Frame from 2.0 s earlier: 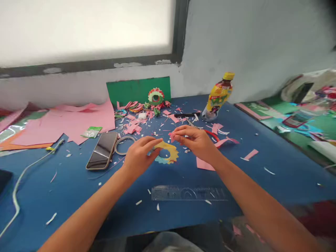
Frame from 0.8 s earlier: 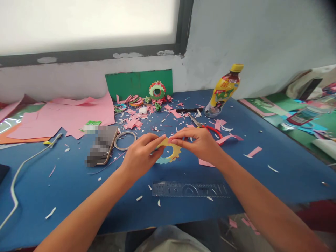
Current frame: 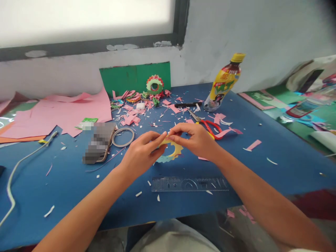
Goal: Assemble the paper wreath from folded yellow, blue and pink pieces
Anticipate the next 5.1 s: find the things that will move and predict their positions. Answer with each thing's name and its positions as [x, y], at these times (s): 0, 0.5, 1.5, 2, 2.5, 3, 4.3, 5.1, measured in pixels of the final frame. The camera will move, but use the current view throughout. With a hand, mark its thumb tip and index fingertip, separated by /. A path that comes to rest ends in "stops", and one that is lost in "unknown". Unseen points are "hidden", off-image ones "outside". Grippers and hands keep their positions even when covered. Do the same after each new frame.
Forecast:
yellow and blue paper wreath: [170, 150] [168, 149] [171, 154] [161, 136] [163, 136] [161, 136] [163, 139] [164, 139]
folded pink paper piece: [170, 137] [167, 140] [169, 143] [171, 145] hidden hidden [175, 154] [177, 153]
left hand: [164, 145]/[172, 134] [163, 144]/[169, 135] [166, 148]/[173, 140] [162, 147]/[165, 149] [160, 154]/[164, 154] [159, 151]/[162, 154] [158, 156]/[165, 155] [158, 152]/[164, 153]
right hand: [170, 137]/[168, 139] [168, 140]/[168, 140] [168, 145]/[171, 143] [169, 150]/[166, 143] [171, 149]/[167, 149] [169, 149]/[166, 151] [172, 148]/[168, 151] [173, 147]/[167, 151]

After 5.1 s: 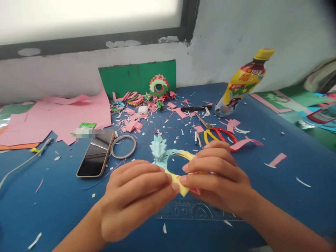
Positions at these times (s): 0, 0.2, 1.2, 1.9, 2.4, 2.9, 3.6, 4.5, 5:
yellow and blue paper wreath: [175, 165] [176, 169] [171, 163] [171, 162] [170, 163] [170, 165] [170, 172] [181, 154] [181, 151]
folded pink paper piece: [195, 190] hidden hidden hidden [183, 180] [181, 177] [183, 183] [180, 187] [182, 187]
left hand: [168, 188]/[177, 189] [177, 199]/[175, 190] [169, 193]/[165, 194] [169, 192]/[165, 193] [170, 193]/[165, 192] [172, 195]/[167, 190] [172, 197]/[167, 187] [160, 184]/[168, 189] [159, 184]/[167, 187]
right hand: [188, 179]/[180, 184] [185, 181]/[181, 192] [181, 184]/[171, 192] [182, 187]/[173, 194] [176, 177]/[168, 186] [179, 177]/[174, 186] [178, 177]/[175, 181] [185, 189]/[182, 199] [190, 201]/[184, 206]

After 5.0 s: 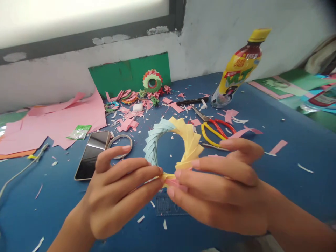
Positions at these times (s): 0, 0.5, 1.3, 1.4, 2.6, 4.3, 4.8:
yellow and blue paper wreath: [173, 147] [165, 146] [176, 151] [176, 152] [171, 153] [159, 142] [154, 156]
folded pink paper piece: [174, 184] [173, 167] [182, 177] [183, 177] [181, 170] hidden hidden
blue and silver drawing compass: [211, 146] [211, 146] [277, 127] [260, 141] [227, 145] outside outside
clear plastic ruler: [195, 205] [195, 205] [195, 205] [195, 205] [195, 205] outside outside
left hand: [152, 183]/[161, 186] [156, 171]/[158, 172] [158, 180]/[163, 181] [158, 181]/[165, 180] [163, 176]/[165, 174] outside unknown
right hand: [183, 199]/[177, 204] [209, 141]/[215, 143] [232, 139]/[244, 148] [212, 159]/[226, 166] [217, 139]/[215, 142] outside outside

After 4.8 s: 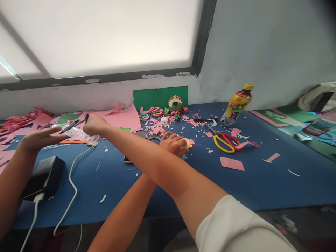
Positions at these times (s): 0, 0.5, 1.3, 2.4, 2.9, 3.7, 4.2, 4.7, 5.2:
yellow and blue paper wreath: [183, 149] [182, 158] [194, 135] [203, 132] [201, 133] [200, 135] [200, 135] [199, 145] [197, 141]
blue and silver drawing compass: [75, 125] [120, 107] [206, 140] [229, 153] [229, 154] [228, 156] [223, 147] [221, 148] [215, 141]
right hand: [85, 131]/[87, 129] [114, 108]/[128, 111] [201, 144]/[207, 139] [213, 153]/[221, 150] unknown

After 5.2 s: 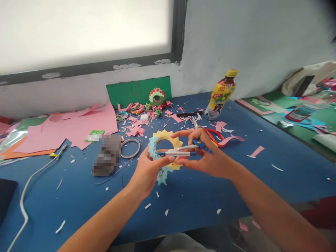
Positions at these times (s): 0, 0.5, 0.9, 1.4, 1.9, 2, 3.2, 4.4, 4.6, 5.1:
yellow and blue paper wreath: [165, 150] [163, 147] [155, 146] [165, 157] [167, 187] [166, 183] [160, 182] stops
short blue and yellow folded paper chain: hidden hidden hidden hidden hidden hidden [173, 154] [169, 143] stops
folded pink paper piece: hidden hidden [171, 149] [178, 142] [169, 171] [166, 165] [156, 152] [161, 159] [162, 160] [160, 157]
blue and silver drawing compass: [186, 149] [182, 148] [184, 142] [196, 142] [181, 164] [180, 162] [207, 167] [166, 191] [166, 191] [191, 194]
left hand: [175, 156]/[166, 141] [177, 156]/[164, 142] [168, 152]/[153, 141] [140, 139]/[153, 129] [175, 173]/[176, 170] [172, 167]/[173, 161] [166, 149]/[164, 145] [161, 150]/[163, 153] [163, 151]/[165, 155] [163, 147]/[161, 142]
right hand: [180, 161]/[193, 147] [177, 157]/[190, 146] [171, 157]/[185, 144] [181, 150]/[192, 142] [178, 175]/[183, 160] [175, 169]/[183, 159] [195, 150]/[195, 151] [157, 187]/[169, 183] [159, 184]/[169, 184] [178, 179]/[191, 185]

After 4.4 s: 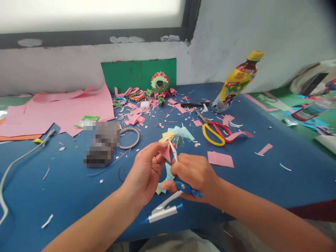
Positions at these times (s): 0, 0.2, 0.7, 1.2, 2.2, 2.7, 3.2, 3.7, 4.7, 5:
yellow and blue paper wreath: [165, 181] [165, 181] [165, 181] [165, 181] [165, 181] [165, 181] [165, 181] [165, 181] [160, 187] [169, 181]
short blue and yellow folded paper chain: [177, 134] [180, 135] [178, 133] [186, 148] [193, 143] [182, 148] [182, 149] [173, 140] [159, 135] [154, 136]
folded pink paper piece: [166, 153] [167, 154] [166, 150] hidden hidden hidden hidden [159, 148] [164, 151] [158, 150]
blue and silver drawing compass: [176, 194] [176, 194] [214, 205] [209, 156] [219, 173] [226, 185] [222, 163] [195, 148] [195, 151] [195, 151]
left hand: [167, 143]/[169, 146] [169, 144]/[171, 149] [171, 139]/[167, 133] [183, 151]/[179, 139] [177, 182]/[193, 182] [171, 174]/[190, 164] [174, 149]/[174, 142] [166, 138]/[162, 134] [162, 138]/[158, 132] [160, 138]/[153, 130]
right hand: [162, 187]/[175, 181] [165, 183]/[175, 182] [192, 180]/[207, 188] [186, 144]/[206, 147] unknown

